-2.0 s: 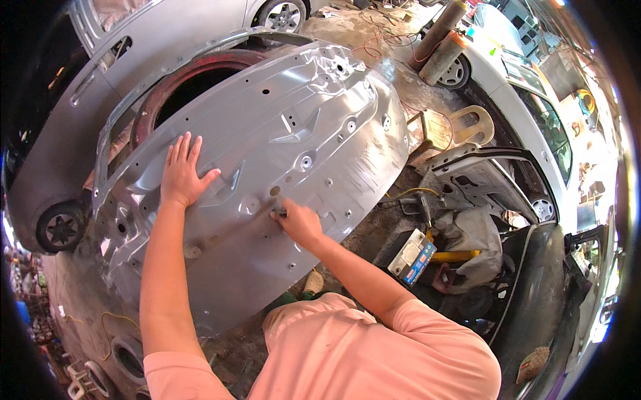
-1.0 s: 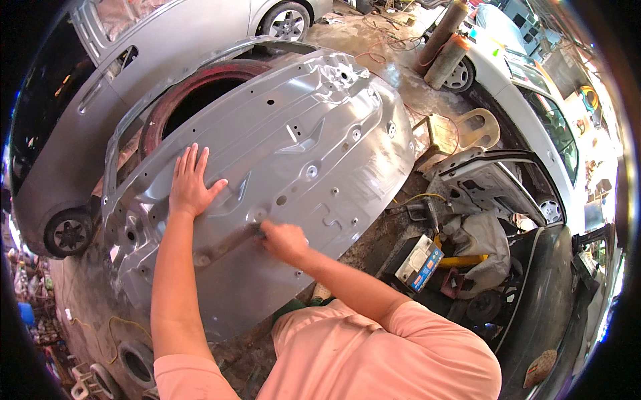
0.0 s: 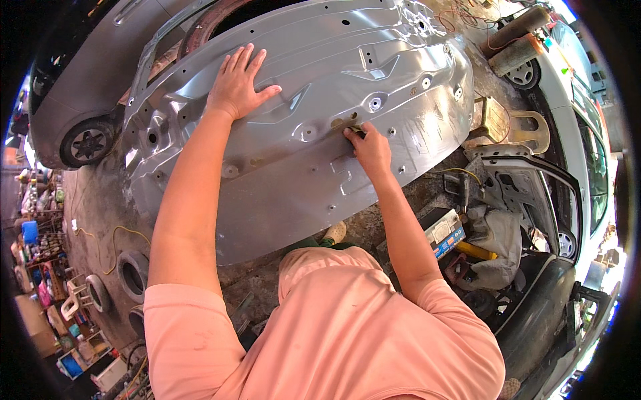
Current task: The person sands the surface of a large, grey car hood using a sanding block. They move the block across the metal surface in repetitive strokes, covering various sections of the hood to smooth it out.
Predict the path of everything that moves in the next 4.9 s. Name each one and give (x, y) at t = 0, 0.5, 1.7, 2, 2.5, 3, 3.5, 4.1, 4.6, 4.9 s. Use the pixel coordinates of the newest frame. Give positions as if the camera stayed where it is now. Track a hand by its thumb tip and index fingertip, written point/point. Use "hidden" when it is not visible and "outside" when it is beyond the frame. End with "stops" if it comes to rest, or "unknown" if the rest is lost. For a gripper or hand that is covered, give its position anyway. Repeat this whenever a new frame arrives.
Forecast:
small dark sanding block with sandpaper: (356, 132) (331, 145) (327, 173) (316, 179) (342, 205) (361, 206) (303, 185) (295, 179) (297, 184) (297, 187)
right hand: (341, 134)/(353, 136) (319, 152)/(333, 147) (320, 174)/(333, 175) (309, 180)/(324, 181) (342, 199)/(346, 193) (370, 219)/(373, 209) (302, 208)/(313, 180) (284, 192)/(303, 169) unknown

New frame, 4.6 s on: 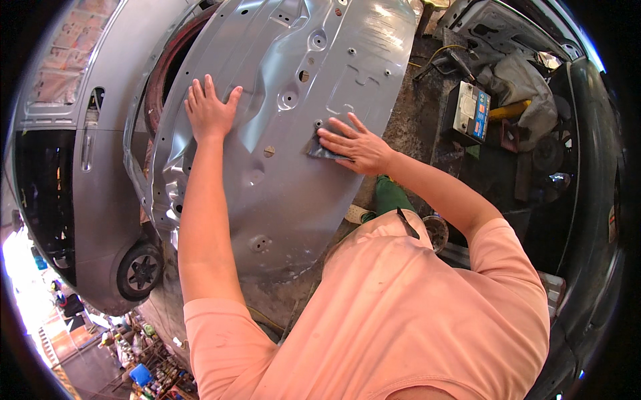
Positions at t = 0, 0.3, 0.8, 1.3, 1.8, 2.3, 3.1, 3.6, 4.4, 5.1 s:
small dark sanding block with sandpaper: (315, 149) (318, 151) (296, 138) (290, 143) (313, 171) (343, 141) (278, 128) (259, 137) (228, 203) (259, 170)

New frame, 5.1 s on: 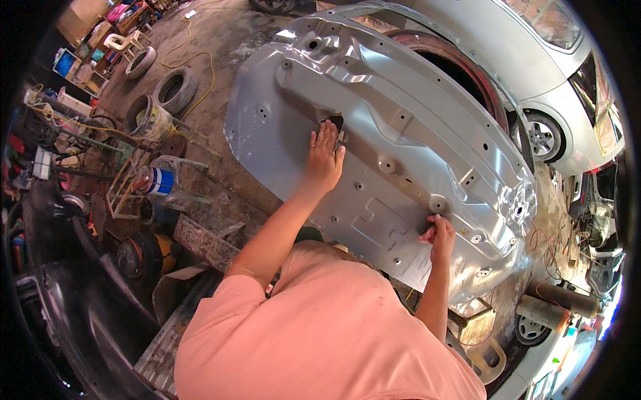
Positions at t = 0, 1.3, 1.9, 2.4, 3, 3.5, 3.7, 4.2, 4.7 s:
small dark sanding block with sandpaper: (333, 126) (337, 128) (295, 91) (299, 103) (281, 88) (285, 80) (279, 56) (291, 109) (282, 113)
left hand: (342, 148)/(332, 123) (348, 146)/(336, 119) (313, 95)/(290, 92) (316, 108)/(299, 101) (293, 97)/(283, 81) (286, 92)/(285, 73) (285, 68)/(281, 54) (307, 133)/(297, 108) (292, 135)/(287, 111)
right hand: (440, 216)/(428, 220) (439, 216)/(429, 219) (438, 216)/(428, 219) (439, 216)/(429, 220) (451, 221)/(437, 224) (461, 230)/(447, 231) (460, 232)/(448, 232) (455, 238)/(444, 240) (396, 226)/(384, 227)

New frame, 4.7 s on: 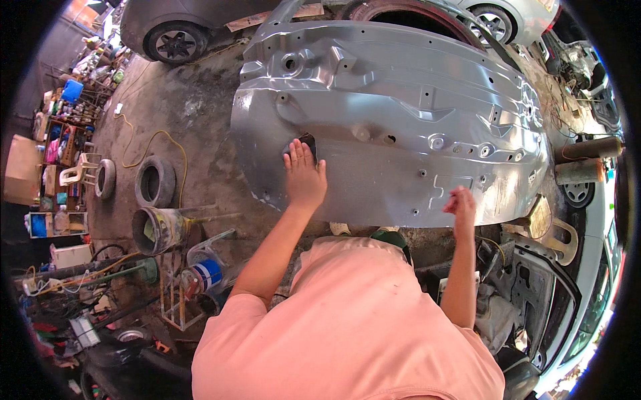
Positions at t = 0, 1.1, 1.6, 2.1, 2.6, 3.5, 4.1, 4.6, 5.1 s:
small dark sanding block with sandpaper: (304, 147) (390, 165) (443, 177) (474, 151) (480, 154) (434, 154) (452, 166) (455, 177) (460, 173)
left hand: (328, 163)/(307, 143) (394, 186)/(387, 160) (407, 151)/(406, 146) (400, 105)/(394, 72) stops
right hand: (461, 187)/(451, 193) (408, 202)/(406, 197) (456, 187)/(445, 173) (450, 147)/(472, 156) (454, 151)/(474, 157) (424, 164)/(447, 156) (433, 177)/(453, 169) (430, 186)/(450, 179) (435, 176)/(456, 166)

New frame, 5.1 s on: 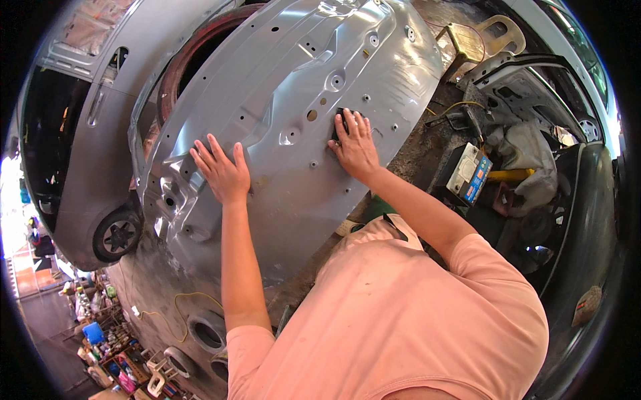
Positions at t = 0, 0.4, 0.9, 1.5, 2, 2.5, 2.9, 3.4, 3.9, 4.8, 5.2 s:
small dark sanding block with sandpaper: (343, 120) (335, 160) (339, 146) (370, 150) (374, 163) (367, 183) (373, 174) (361, 119) (354, 112) (351, 118) (365, 123)
right hand: (329, 147)/(334, 120) (334, 187)/(324, 163) (335, 177)/(333, 148) (362, 179)/(366, 153) (367, 186)/(372, 162) (367, 198)/(371, 174) (367, 189)/(372, 165) (348, 133)/(359, 112) (342, 130)/(351, 109) (344, 136)/(348, 112) (357, 143)/(356, 118)

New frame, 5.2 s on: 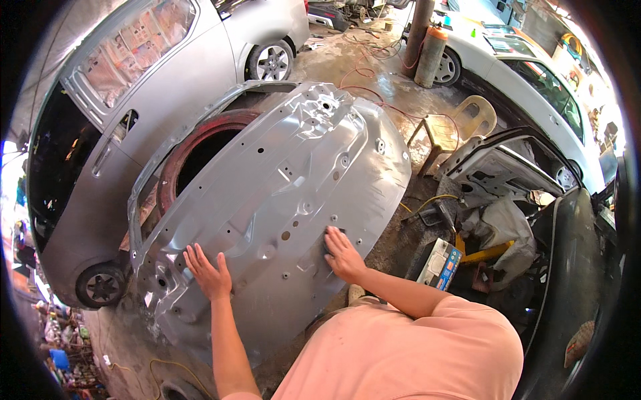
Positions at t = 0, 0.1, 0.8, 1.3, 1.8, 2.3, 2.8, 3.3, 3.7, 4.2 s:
small dark sanding block with sandpaper: (333, 238) (314, 229) (346, 232) (353, 236) (330, 237) (319, 246) (331, 237) (328, 237) (327, 239) (329, 243)
right hand: (325, 256)/(324, 234) (313, 249)/(311, 228) (347, 237)/(348, 230) (347, 245)/(342, 235) (336, 246)/(325, 232) (327, 256)/(317, 243) (335, 247)/(321, 237) (336, 244)/(323, 234) (335, 248)/(326, 235) (336, 249)/(327, 239)

